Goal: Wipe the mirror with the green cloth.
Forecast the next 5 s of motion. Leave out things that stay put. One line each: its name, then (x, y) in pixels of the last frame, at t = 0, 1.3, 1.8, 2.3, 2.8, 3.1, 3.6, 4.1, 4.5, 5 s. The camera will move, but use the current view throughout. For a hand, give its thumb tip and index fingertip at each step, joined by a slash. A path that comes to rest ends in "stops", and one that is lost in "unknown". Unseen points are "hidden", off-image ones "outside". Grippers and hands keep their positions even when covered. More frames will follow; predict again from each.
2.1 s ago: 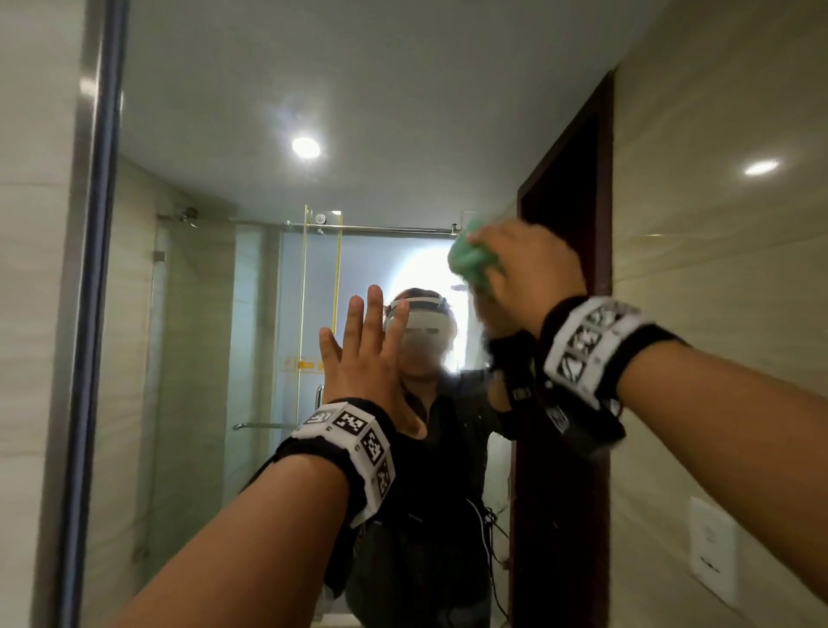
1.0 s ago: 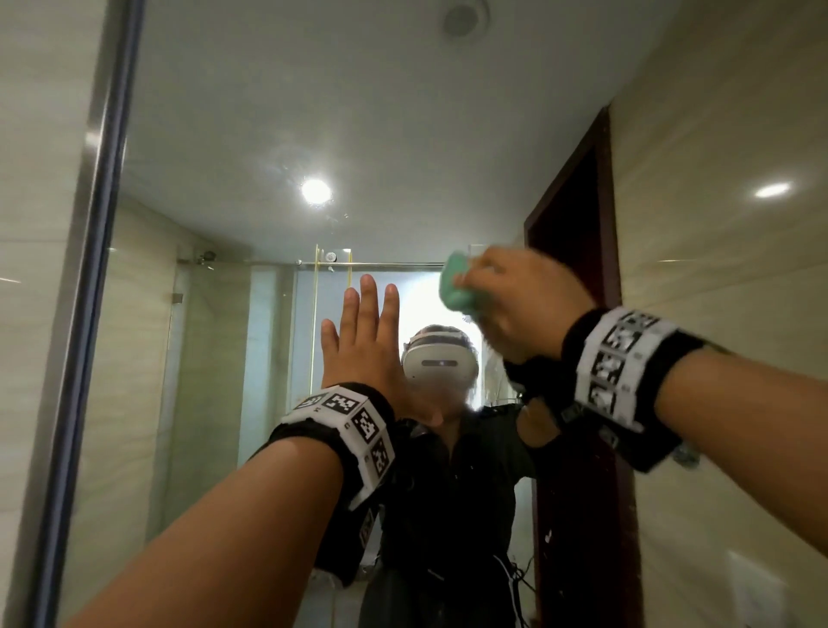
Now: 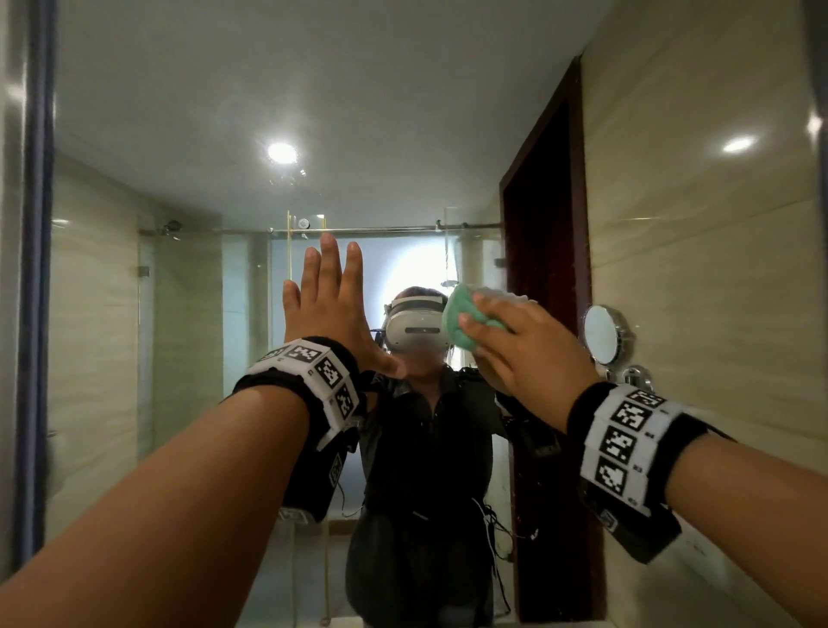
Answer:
green cloth: (470, 317) (448, 452) (446, 450) (513, 353) (488, 505) (477, 457) (473, 518) outside (430, 569) outside
left hand: (409, 372)/(352, 240) (416, 493)/(384, 359) (417, 494)/(381, 360) (416, 495)/(383, 360) (422, 508)/(391, 370) outside/(417, 488) outside/(408, 490) outside/(411, 495) outside/(383, 605) outside/(382, 608)
right hand: (485, 362)/(468, 324) (475, 503)/(442, 476) (462, 491)/(434, 460) (519, 370)/(506, 339) (497, 548)/(476, 516) (490, 485)/(469, 451) (485, 554)/(460, 516) outside (441, 602)/(427, 557) outside

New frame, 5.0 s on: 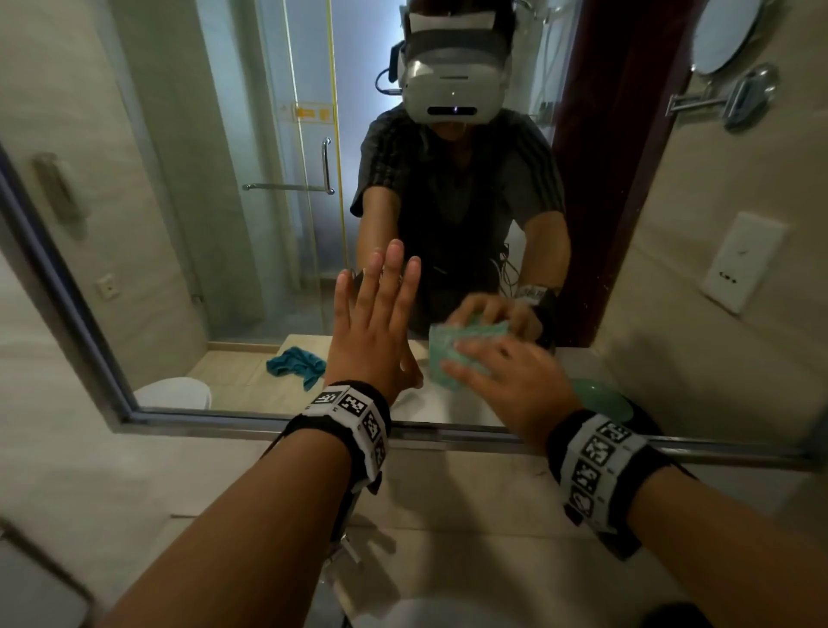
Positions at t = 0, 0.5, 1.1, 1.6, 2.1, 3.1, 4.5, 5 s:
green cloth: (461, 355) (455, 414) (541, 281) outside outside outside outside outside
left hand: (429, 382)/(405, 260) (429, 380)/(407, 263) (509, 231)/(519, 46) (571, 46)/outside (574, 47)/outside outside outside outside
right hand: (477, 401)/(450, 358) (460, 445)/(442, 423) (560, 343)/(530, 296) outside outside outside outside outside

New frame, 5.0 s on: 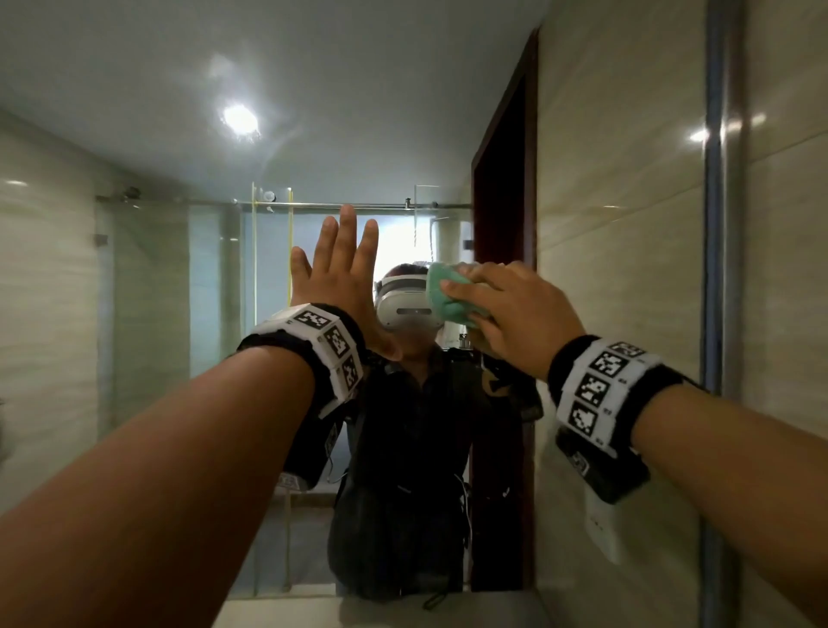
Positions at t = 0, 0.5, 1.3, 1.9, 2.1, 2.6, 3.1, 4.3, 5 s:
green cloth: (450, 294) (469, 330) (467, 367) (461, 404) (525, 301) (515, 389) (529, 312) (555, 317) (487, 375)
left hand: (405, 353)/(369, 219) (404, 352)/(368, 218) (417, 429)/(398, 297) (417, 429)/(398, 297) (418, 431)/(398, 297) (449, 385)/(405, 289) (493, 350)/(458, 224) (476, 489)/(457, 351) (432, 516)/(408, 385)
right hand: (472, 324)/(448, 286) (494, 372)/(465, 327) (495, 401)/(463, 364) (507, 450)/(464, 422) (542, 318)/(522, 284) (550, 425)/(510, 394) (541, 358)/(523, 309) (566, 326)/(553, 299) (501, 396)/(478, 358)

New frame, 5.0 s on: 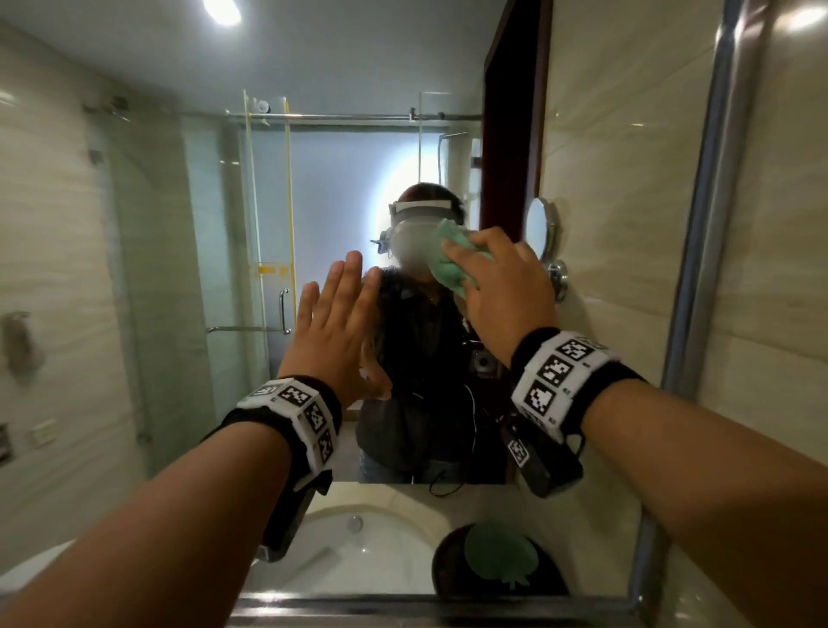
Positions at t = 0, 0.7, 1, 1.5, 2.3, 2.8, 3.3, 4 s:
green cloth: (453, 258) (469, 303) (426, 410) (423, 403) (400, 515) (408, 472) (464, 591) (488, 380)
left hand: (397, 391)/(372, 267) (399, 391)/(365, 276) (400, 490)/(382, 378) (388, 520)/(375, 405) (375, 581)/(356, 472) (370, 578)/(357, 479) (374, 582)/(356, 479) (438, 451)/(429, 350)
right hand: (467, 280)/(444, 240) (491, 325)/(471, 285) (443, 436)/(422, 413) (441, 426)/(420, 401) (420, 556)/(396, 526) (421, 497)/(405, 467) (473, 610)/(458, 598) (502, 403)/(484, 376)

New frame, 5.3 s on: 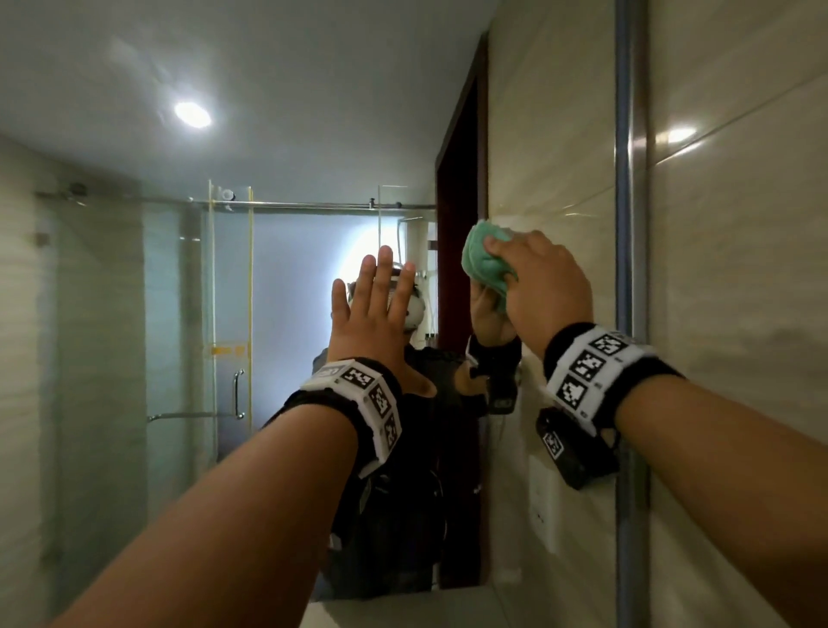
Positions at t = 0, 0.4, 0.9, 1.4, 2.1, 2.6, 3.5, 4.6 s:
green cloth: (486, 256) (466, 295) (478, 290) (532, 249) (552, 290) (559, 312) (525, 395) (506, 512)
left hand: (439, 384)/(404, 259) (439, 385)/(405, 259) (472, 342)/(440, 223) (472, 358)/(441, 237) (474, 372)/(437, 250) (470, 430)/(440, 306) (461, 494)/(440, 374) (447, 542)/(432, 420)
right hand: (509, 268)/(489, 234) (484, 319)/(463, 277) (493, 310)/(473, 270) (548, 263)/(532, 226) (574, 308)/(550, 273) (573, 318)/(557, 291) (539, 418)/(516, 380) (534, 567)/(498, 524)

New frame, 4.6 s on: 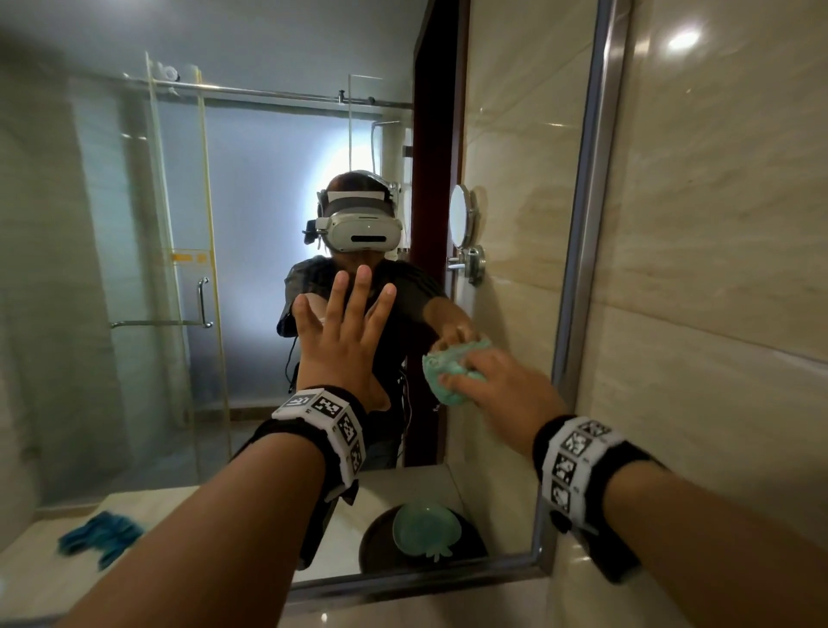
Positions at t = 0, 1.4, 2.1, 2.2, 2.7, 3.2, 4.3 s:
green cloth: (450, 372) (412, 399) (388, 409) (392, 442) (358, 457) (429, 410) (502, 406)
left hand: (393, 397)/(382, 283) (375, 439)/(361, 337) (355, 473)/(331, 372) (349, 476)/(330, 375) (333, 507)/(311, 406) (365, 509)/(353, 412) (393, 533)/(371, 422)
right hand: (471, 416)/(442, 382) (430, 439)/(404, 404) (408, 443)/(382, 415) (415, 480)/(387, 452) (372, 494)/(353, 464) (453, 440)/(431, 409) (519, 433)/(499, 401)

